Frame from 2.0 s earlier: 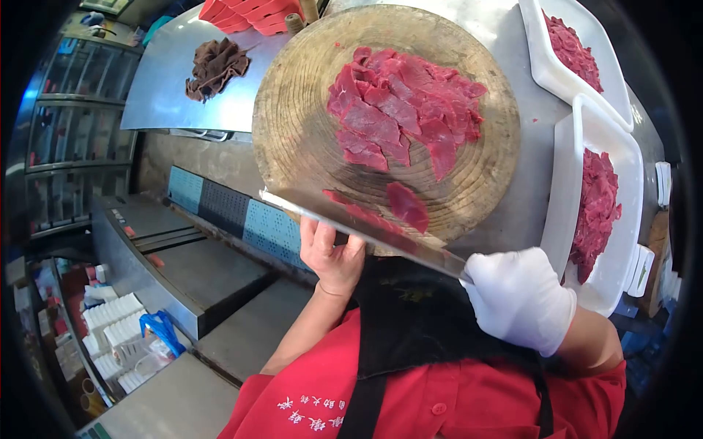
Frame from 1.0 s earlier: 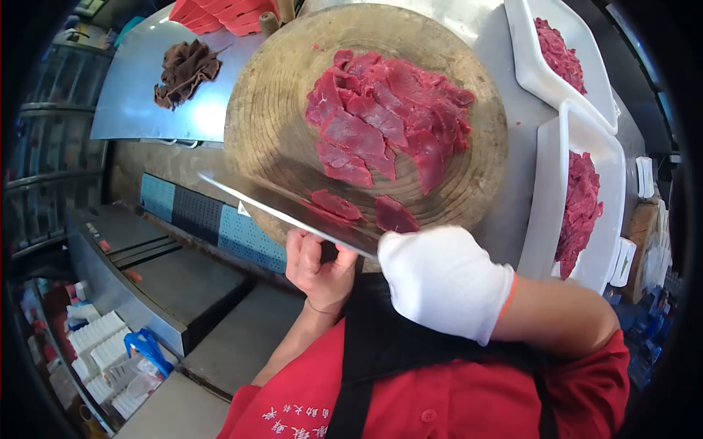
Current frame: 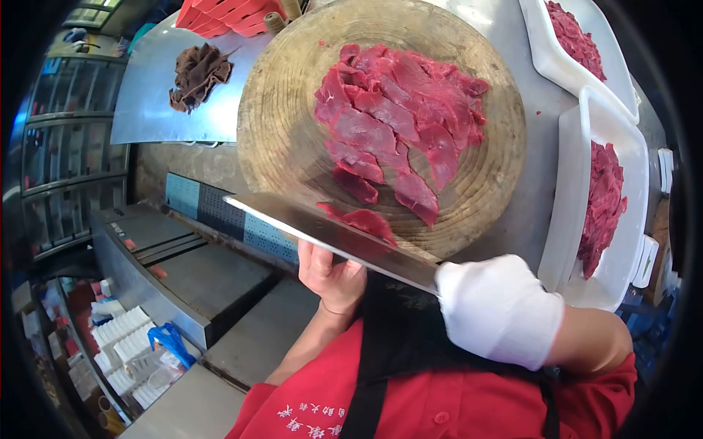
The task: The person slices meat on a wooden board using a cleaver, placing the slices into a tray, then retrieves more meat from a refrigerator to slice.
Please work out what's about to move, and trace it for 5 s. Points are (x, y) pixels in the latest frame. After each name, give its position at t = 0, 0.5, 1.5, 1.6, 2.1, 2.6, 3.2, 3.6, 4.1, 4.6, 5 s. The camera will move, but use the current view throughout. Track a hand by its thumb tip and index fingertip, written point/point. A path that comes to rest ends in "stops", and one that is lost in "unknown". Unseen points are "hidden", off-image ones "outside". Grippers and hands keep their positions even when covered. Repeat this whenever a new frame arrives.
steel cleaver with wooden handle: (341, 240) (313, 226) (327, 226) (329, 221) (297, 204) (357, 238) (316, 215) (289, 194) (362, 213) (331, 226) (335, 217)
small chunk of red meat: (336, 248) (334, 247) (339, 246) (340, 245) (334, 244) (334, 232) (325, 222) (336, 221) (339, 227) stops
left hand: (360, 233)/(343, 226) (354, 228)/(337, 227) (353, 230)/(344, 226) (349, 230)/(339, 228) (347, 229)/(338, 228) (342, 230)/(333, 228) (340, 229)/(330, 226) (355, 234)/(344, 232) stops
right hand: (453, 307)/(461, 296) (410, 287)/(420, 271) (433, 294)/(448, 285) (426, 293)/(450, 285) (382, 273)/(387, 261) (463, 309)/(478, 307) (424, 287)/(434, 274) (371, 260)/(383, 253) (459, 288)/(473, 282) (438, 296)/(452, 289) (451, 295)/(460, 285)

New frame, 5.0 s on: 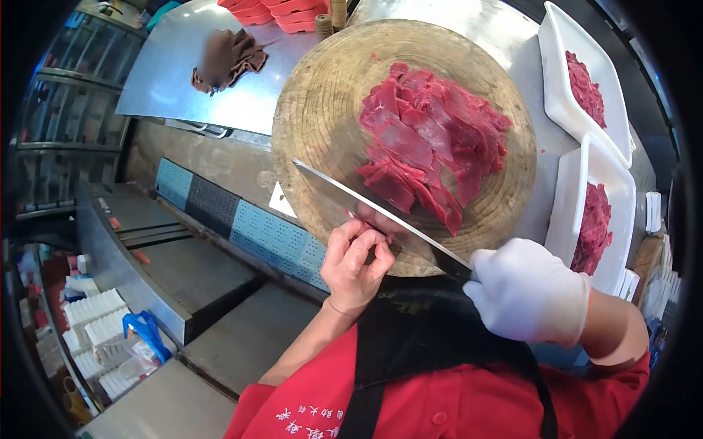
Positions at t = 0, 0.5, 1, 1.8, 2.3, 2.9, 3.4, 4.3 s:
steel cleaver with wooden handle: (380, 216) (404, 218) (393, 236) (368, 209) (394, 243) (360, 211) (340, 195) (375, 228)
right hand: (482, 292)/(487, 285) (480, 281)/(489, 279) (485, 310)/(495, 305) (453, 280)/(459, 273) (489, 310)/(498, 304) (448, 275)/(466, 272) (422, 263)/(431, 256) (466, 303)/(480, 296)

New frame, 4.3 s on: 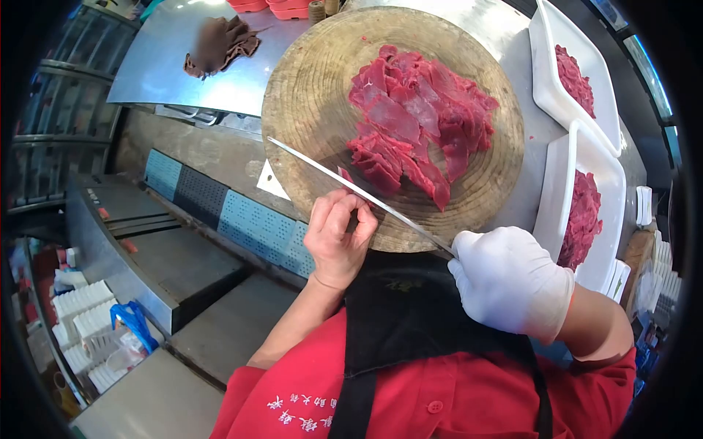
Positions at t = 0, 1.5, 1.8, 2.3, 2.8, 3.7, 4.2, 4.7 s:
steel cleaver with wooden handle: (362, 195) (375, 209) (360, 196) (333, 170) (402, 167) (402, 167) (447, 126) (546, 173)
small chunk of red meat: (353, 194) (368, 201) (363, 194) (370, 196) (377, 197) (360, 196) (373, 178) hidden
left hand: (361, 208)/(357, 200) (363, 210)/(362, 206) (364, 213)/(363, 207) (367, 213)/(367, 211) (367, 215)/(364, 211) (353, 218)/(352, 211) (362, 191)/(360, 180) (401, 209)/(406, 116)
right hand: (458, 273)/(472, 266) (476, 281)/(485, 274) (465, 275)/(471, 265) (408, 231)/(425, 229) (465, 239)/(475, 241) (456, 248)/(469, 248) (493, 223)/(488, 224) (538, 226)/(533, 227)

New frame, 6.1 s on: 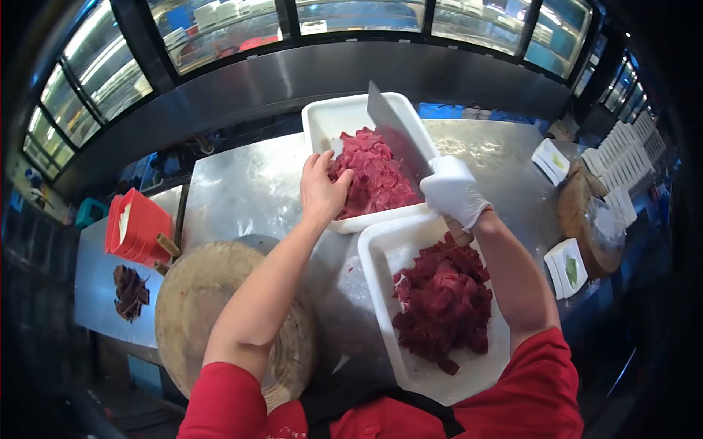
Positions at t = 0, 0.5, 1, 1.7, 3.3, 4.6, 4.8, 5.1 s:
steel cleaver with wooden handle: (401, 137) (317, 227) (470, 330) (473, 353) (473, 353) (473, 353) (473, 353) (467, 334)
large slab of red meat: hidden hidden hidden hidden (334, 317) outside outside (237, 404)
steel refrigerator door: hidden hidden hidden (332, 345) (281, 434) hidden hidden hidden
left hand: (346, 170)/(327, 148) (209, 323)/(196, 311) (299, 436)/(294, 431) (398, 377)/(387, 370) outside outside outside (181, 411)/(185, 403)
right hand: (431, 181)/(428, 183) (389, 247)/(388, 232) (501, 327)/(506, 323) (439, 438)/(442, 434) (321, 325)/(321, 317) outside outside (481, 326)/(476, 316)

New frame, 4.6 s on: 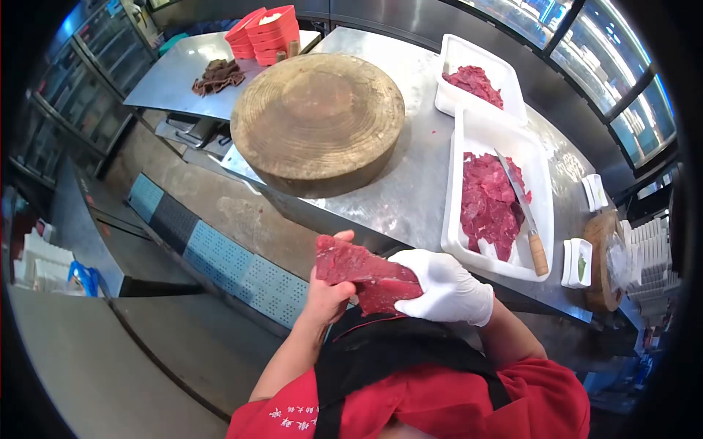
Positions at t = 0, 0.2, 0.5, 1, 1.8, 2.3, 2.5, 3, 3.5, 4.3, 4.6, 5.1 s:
steel cleaver with wooden handle: (518, 195) (518, 195) (520, 173) (516, 187) (444, 94) (374, 88) (374, 90) (379, 93) (359, 97) (360, 98) (358, 99) (331, 135)
large slab of red meat: (367, 274) (382, 249) (323, 119) (301, 105) (307, 106) (299, 118) (305, 118) (294, 94) (297, 133) (280, 131) (300, 114) (300, 114)
left hand: (350, 287)/(347, 234) (364, 216)/(346, 185) (272, 86)/(276, 91) (255, 103)/(264, 111) (276, 126)/(284, 96) (255, 111)/(247, 115) (283, 130)/(286, 92) (291, 89)/(300, 87) (278, 127)/(264, 113) (258, 114)/(275, 130) (291, 108)/(290, 90) (315, 128)/(318, 112)
right hand: (395, 299)/(390, 279) (419, 239)/(416, 212) (531, 171)/(527, 167) (524, 228)/(535, 218) (437, 141)/(434, 146) (404, 119)/(404, 127) (406, 121)/(406, 131) (410, 130)/(410, 137) (405, 120)/(406, 123) (407, 121)/(405, 122) (405, 118)/(406, 121) (411, 134)/(406, 123)

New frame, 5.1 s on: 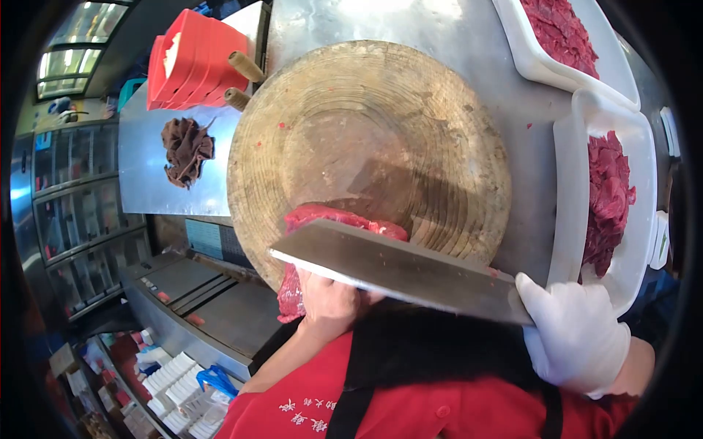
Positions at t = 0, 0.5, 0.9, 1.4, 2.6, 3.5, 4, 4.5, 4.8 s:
steel cleaver with wooden handle: (406, 270) (378, 283) (327, 250) (292, 221) (343, 257) (367, 215) (388, 287) (328, 262) (347, 263)
large slab of red meat: (335, 227) (342, 235) (342, 232) (318, 255) (322, 255) (323, 251) (325, 235) (314, 257) (320, 254)
small slice of red meat: hidden hidden hidden hidden (399, 242) (377, 177) (384, 130) stops
long slice of red meat: hidden hidden hidden hidden hidden (417, 215) (443, 264) (380, 240) (400, 243)
left hand: (377, 269)/(369, 247) (363, 285)/(357, 267) (357, 291)/(351, 274) (378, 269)/(365, 242) (351, 281)/(346, 263) (381, 267)/(359, 245) (359, 277)/(350, 264) (353, 276)/(349, 264) (356, 281)/(356, 270)
right hand: (534, 328)/(531, 288) (519, 316)/(503, 265) (463, 292)/(446, 248) (392, 269)/(400, 256) (483, 307)/(465, 260) (482, 277)/(491, 270) (530, 321)/(513, 277) (475, 296)/(452, 255) (477, 296)/(466, 257)

